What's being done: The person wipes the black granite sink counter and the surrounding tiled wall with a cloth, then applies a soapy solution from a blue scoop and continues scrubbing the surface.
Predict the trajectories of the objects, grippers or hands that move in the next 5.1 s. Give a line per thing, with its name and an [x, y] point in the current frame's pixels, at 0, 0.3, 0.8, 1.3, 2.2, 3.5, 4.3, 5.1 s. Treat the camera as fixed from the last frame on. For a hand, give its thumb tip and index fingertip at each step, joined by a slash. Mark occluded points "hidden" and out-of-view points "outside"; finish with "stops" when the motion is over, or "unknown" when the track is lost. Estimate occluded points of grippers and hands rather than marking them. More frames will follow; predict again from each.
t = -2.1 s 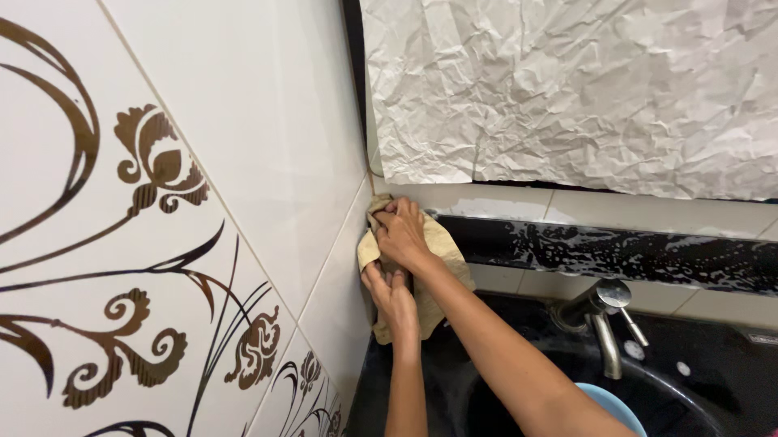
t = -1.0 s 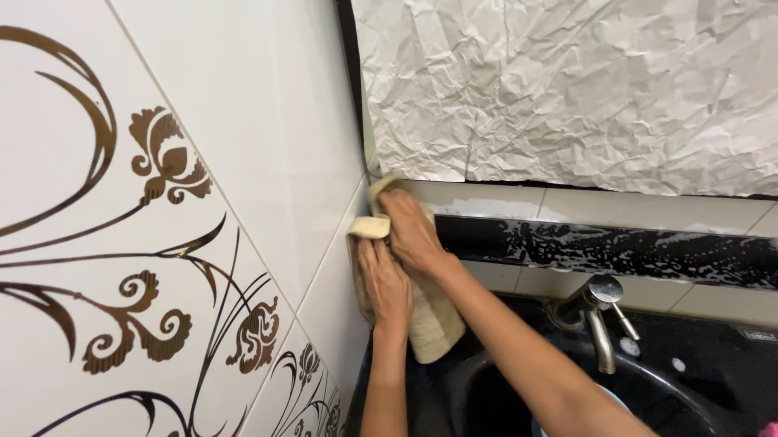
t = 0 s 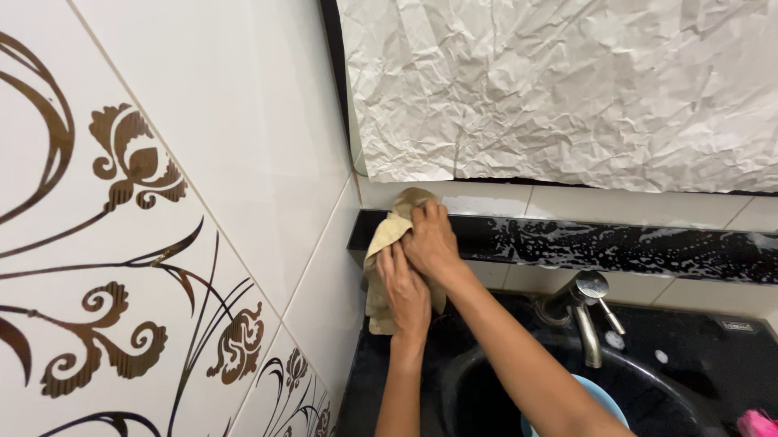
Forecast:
beige cleaning cloth: [399, 249] [404, 251] [402, 246] [376, 247] [411, 247] [404, 264] [399, 260] [428, 272]
left hand: [409, 267]/[396, 239] [418, 268]/[413, 241] [407, 273]/[387, 257] [383, 261]/[365, 236] [396, 231]/[378, 203] [396, 237]/[398, 225] [386, 263]/[372, 242] [422, 288]/[416, 284]
right hand: [407, 232]/[414, 213] [420, 234]/[429, 217] [416, 231]/[409, 215] [365, 224]/[370, 211] [428, 229]/[436, 221] [415, 279]/[416, 244] [373, 222]/[376, 205] [437, 267]/[426, 237]

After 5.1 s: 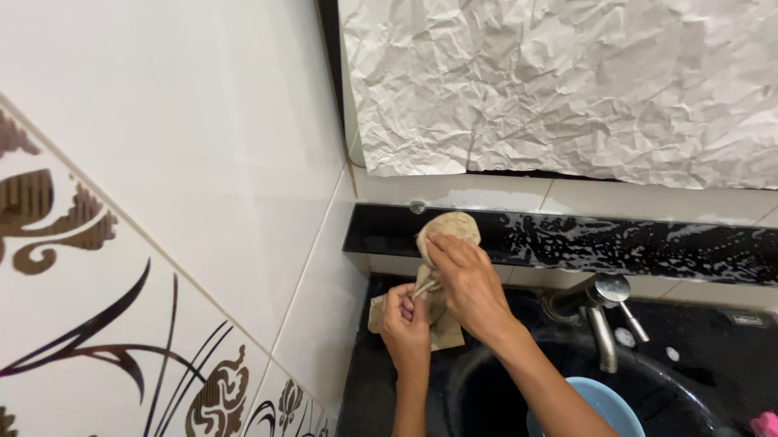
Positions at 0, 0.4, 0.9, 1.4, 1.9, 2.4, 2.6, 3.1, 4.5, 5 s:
beige cleaning cloth: [432, 279] [466, 288] [472, 259] [467, 272] [481, 276] [512, 302] [524, 271] [499, 272] [455, 261] [513, 276]
left hand: [423, 294]/[417, 290] [453, 279]/[445, 269] [465, 238]/[459, 204] [468, 229]/[462, 209] [484, 255]/[478, 229] [517, 276]/[520, 258] [513, 241]/[513, 216] [498, 239]/[487, 217] [466, 239]/[457, 215] [533, 259]/[529, 231]
right hand: [443, 275]/[430, 242] [501, 264]/[507, 242] [479, 237]/[496, 205] [471, 222]/[479, 207] [501, 255]/[503, 243] [555, 278]/[553, 265] [554, 240]/[566, 212] [497, 224]/[512, 206] [470, 239]/[468, 212] [549, 250]/[554, 233]

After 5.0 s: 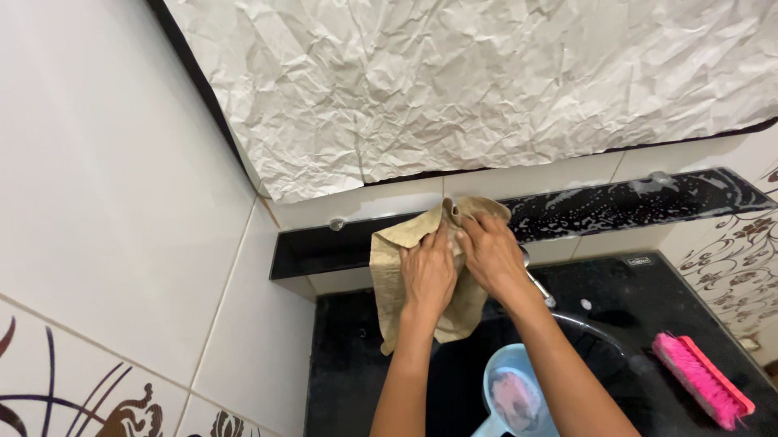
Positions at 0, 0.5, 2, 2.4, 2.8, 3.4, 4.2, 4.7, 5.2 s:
beige cleaning cloth: [438, 265] [454, 273] [486, 237] [500, 225] [522, 223] [553, 220] [597, 218] [639, 212] [653, 217]
left hand: [450, 246]/[443, 221] [457, 268]/[464, 254] [487, 226]/[479, 199] [518, 222]/[506, 198] [548, 221]/[535, 195] [583, 217]/[569, 190] [645, 214]/[624, 184] [673, 208]/[649, 181] [683, 203]/[663, 179]
right hand: [461, 234]/[463, 218] [495, 262]/[488, 245] [497, 220]/[491, 194] [525, 218]/[518, 194] [561, 214]/[552, 191] [595, 209]/[589, 184] [646, 202]/[645, 176] [677, 205]/[686, 171] [695, 177]/[689, 166]

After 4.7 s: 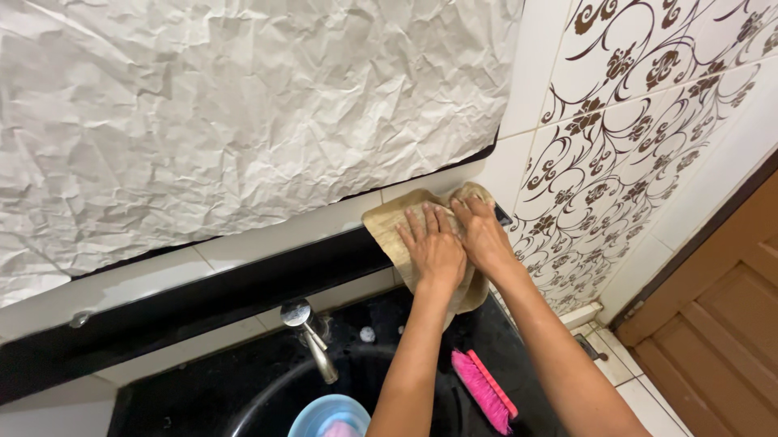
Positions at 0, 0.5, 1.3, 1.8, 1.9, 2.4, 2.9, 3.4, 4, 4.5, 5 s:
beige cleaning cloth: [428, 240] [444, 242] [465, 255] [492, 298] [498, 293] [486, 258] [487, 256] [513, 277] [470, 246] [456, 250] [435, 242]
left hand: [455, 233]/[436, 207] [464, 226]/[449, 203] [455, 252]/[462, 229] [469, 288]/[477, 279] [475, 287]/[481, 277] [469, 220]/[474, 204] [462, 251]/[476, 230] [489, 272]/[507, 257] [457, 278]/[460, 262] [460, 289]/[454, 263] [433, 292]/[423, 269]
right hand: [453, 231]/[454, 198] [467, 201]/[466, 189] [502, 247]/[492, 220] [516, 273]/[519, 267] [522, 266]/[522, 259] [485, 190]/[490, 167] [491, 214]/[489, 201] [533, 244]/[531, 227] [465, 205]/[471, 190] [442, 203]/[444, 200] [411, 216]/[406, 211]

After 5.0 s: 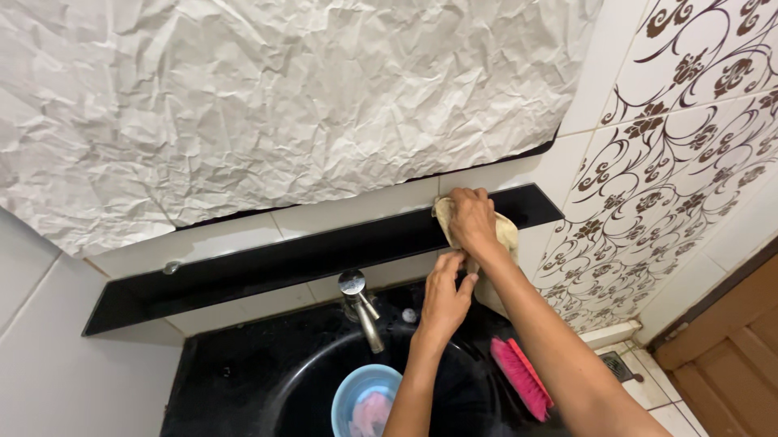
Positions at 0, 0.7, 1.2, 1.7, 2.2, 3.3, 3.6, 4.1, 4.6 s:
beige cleaning cloth: [477, 231] [447, 248] [432, 251] [452, 262] [503, 224] [475, 253] [484, 239] [456, 222] [471, 227]
left hand: [474, 275]/[466, 253] [430, 282]/[427, 269] [416, 288]/[413, 270] [428, 267]/[426, 258] [492, 252]/[491, 247] [472, 274]/[463, 279] [460, 239]/[449, 241] [476, 253]/[466, 229] [461, 254]/[477, 229]
right hand: [456, 204]/[451, 199] [402, 220]/[399, 216] [386, 221]/[380, 216] [472, 213]/[477, 213] [512, 194]/[542, 171] [476, 215]/[472, 199] [517, 178]/[522, 163] [484, 213]/[502, 187] [488, 204]/[511, 183]

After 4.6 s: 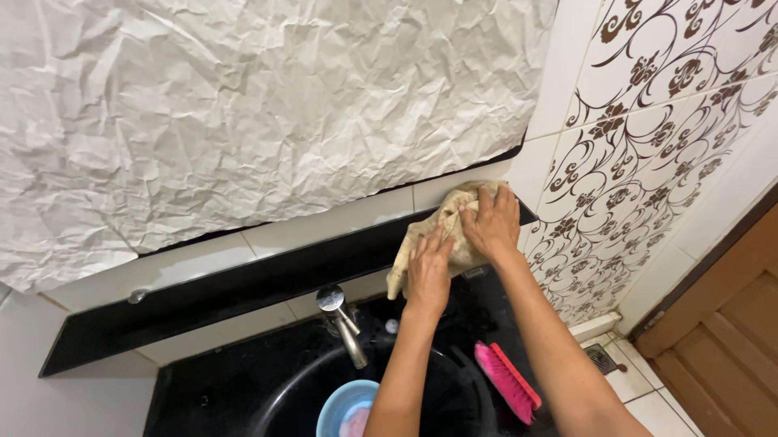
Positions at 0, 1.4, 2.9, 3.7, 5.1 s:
beige cleaning cloth: [447, 233] [328, 279] [212, 378] [251, 423] [396, 228]
left hand: [438, 261]/[452, 235] [286, 282]/[298, 261] [174, 397]/[157, 381] outside/[228, 382] [360, 245]/[363, 232]
right hand: [463, 209]/[484, 187] [341, 241]/[344, 237] [226, 325]/[233, 334] [277, 374]/[273, 369] [366, 225]/[401, 199]

